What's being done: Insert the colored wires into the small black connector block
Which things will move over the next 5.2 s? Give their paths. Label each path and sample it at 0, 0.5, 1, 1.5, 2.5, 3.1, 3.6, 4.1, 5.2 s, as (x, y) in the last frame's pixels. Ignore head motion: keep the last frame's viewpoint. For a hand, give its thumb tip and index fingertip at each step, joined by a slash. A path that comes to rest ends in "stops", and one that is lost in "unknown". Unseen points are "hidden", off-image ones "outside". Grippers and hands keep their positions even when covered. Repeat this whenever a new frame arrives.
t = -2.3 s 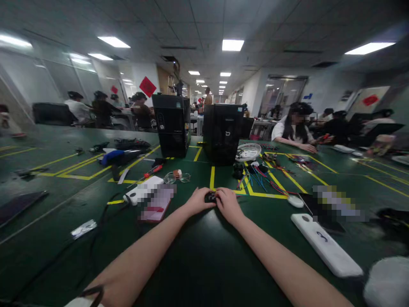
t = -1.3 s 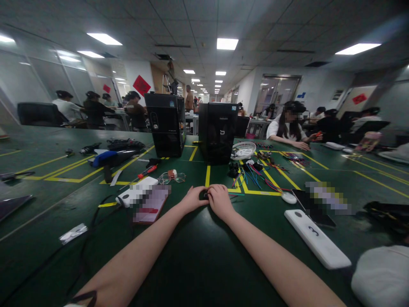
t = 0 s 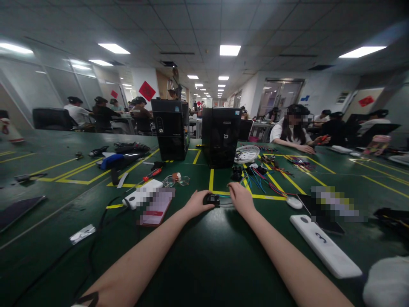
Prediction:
right hand: (231, 188)/(228, 186) (250, 192)/(249, 194) (215, 199)/(215, 199) (217, 198)/(216, 198) (230, 191)/(229, 191) (221, 198)/(220, 199) (231, 187)/(229, 188) (233, 190)/(231, 185) (217, 198)/(215, 198)

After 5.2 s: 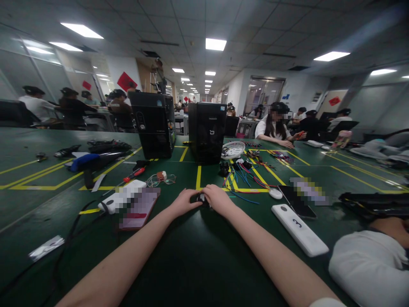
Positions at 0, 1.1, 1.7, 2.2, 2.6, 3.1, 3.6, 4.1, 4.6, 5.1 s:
small black connector block with colored wires: (198, 198) (201, 200) (209, 205) (238, 202) (235, 204) (240, 203) (239, 203) (239, 202) (238, 201) (235, 200)
left hand: (201, 203)/(202, 193) (202, 203)/(202, 194) (210, 208)/(210, 198) (237, 209)/(240, 194) (210, 201)/(211, 196) (207, 200)/(211, 196) stops
right hand: (204, 194)/(201, 195) (216, 186)/(214, 183) (231, 186)/(230, 187) (243, 195)/(240, 195) (240, 202)/(236, 202) (249, 200)/(244, 200) (243, 198)/(240, 197) (244, 198)/(240, 199) (238, 196)/(239, 196) (234, 193)/(233, 189)

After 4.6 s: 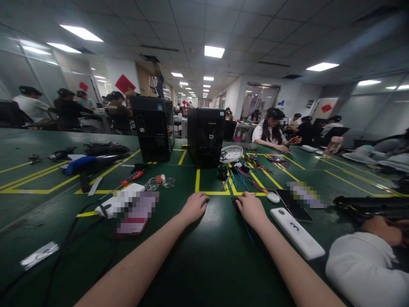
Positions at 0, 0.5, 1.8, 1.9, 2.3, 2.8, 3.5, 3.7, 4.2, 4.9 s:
small black connector block with colored wires: (236, 205) (234, 204) (241, 205) (241, 204) (240, 205) (206, 203) (199, 200) stops
left hand: (206, 203)/(210, 200) (206, 203)/(210, 199) (207, 203)/(210, 200) (206, 203)/(210, 200) (206, 203)/(210, 200) (204, 195)/(207, 193) (201, 204)/(202, 196) (201, 205)/(202, 197) stops
right hand: (237, 200)/(238, 200) (233, 197)/(232, 193) (250, 206)/(246, 206) (251, 206)/(247, 206) (245, 208)/(245, 208) (212, 204)/(206, 198) (206, 203)/(201, 198) (202, 203)/(200, 199) (207, 195)/(203, 194) (207, 200)/(203, 198)

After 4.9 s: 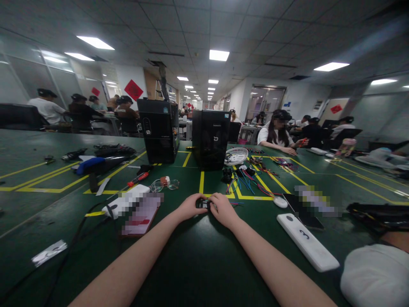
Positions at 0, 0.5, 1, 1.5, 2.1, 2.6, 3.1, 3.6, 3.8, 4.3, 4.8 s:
right hand: (212, 203)/(208, 201) (208, 202)/(207, 202) (211, 201)/(209, 203) (213, 192)/(210, 194) (215, 202)/(212, 203) (215, 200)/(213, 203) (224, 192)/(219, 189) (219, 203)/(218, 202) (222, 203)/(220, 204) (225, 202)/(224, 202) (208, 212)/(211, 204)

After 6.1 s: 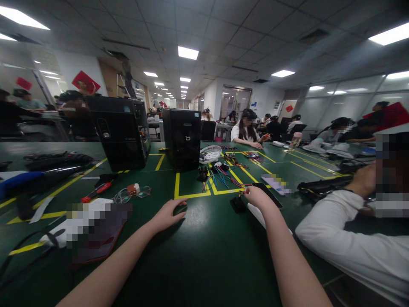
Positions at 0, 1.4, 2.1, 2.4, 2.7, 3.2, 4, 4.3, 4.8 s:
right hand: (246, 195)/(245, 196) (243, 201)/(239, 199) (240, 197)/(236, 196) (240, 198)/(237, 199) (239, 200)/(237, 201) (233, 202)/(235, 200) (244, 201)/(240, 199) (245, 202)/(239, 199) (241, 207)/(240, 207)

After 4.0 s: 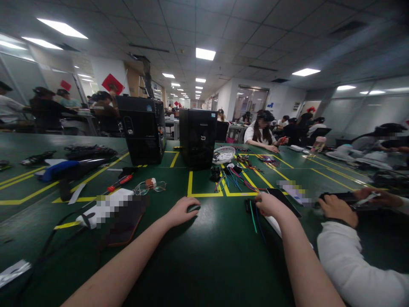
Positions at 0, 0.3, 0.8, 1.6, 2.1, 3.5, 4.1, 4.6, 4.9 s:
small black connector block with colored wires: (251, 206) (251, 205) (251, 205) (193, 209) (192, 205) (190, 203) stops
left hand: (198, 212)/(202, 206) (198, 212)/(202, 205) (198, 212)/(202, 205) (192, 197)/(196, 193) (192, 197)/(195, 193) (196, 209)/(197, 201) stops
right hand: (259, 206)/(253, 203) (259, 207)/(253, 204) (255, 212)/(253, 211) (196, 218)/(192, 206) (194, 210)/(192, 201) (197, 203)/(195, 204) (199, 202)/(196, 204) stops

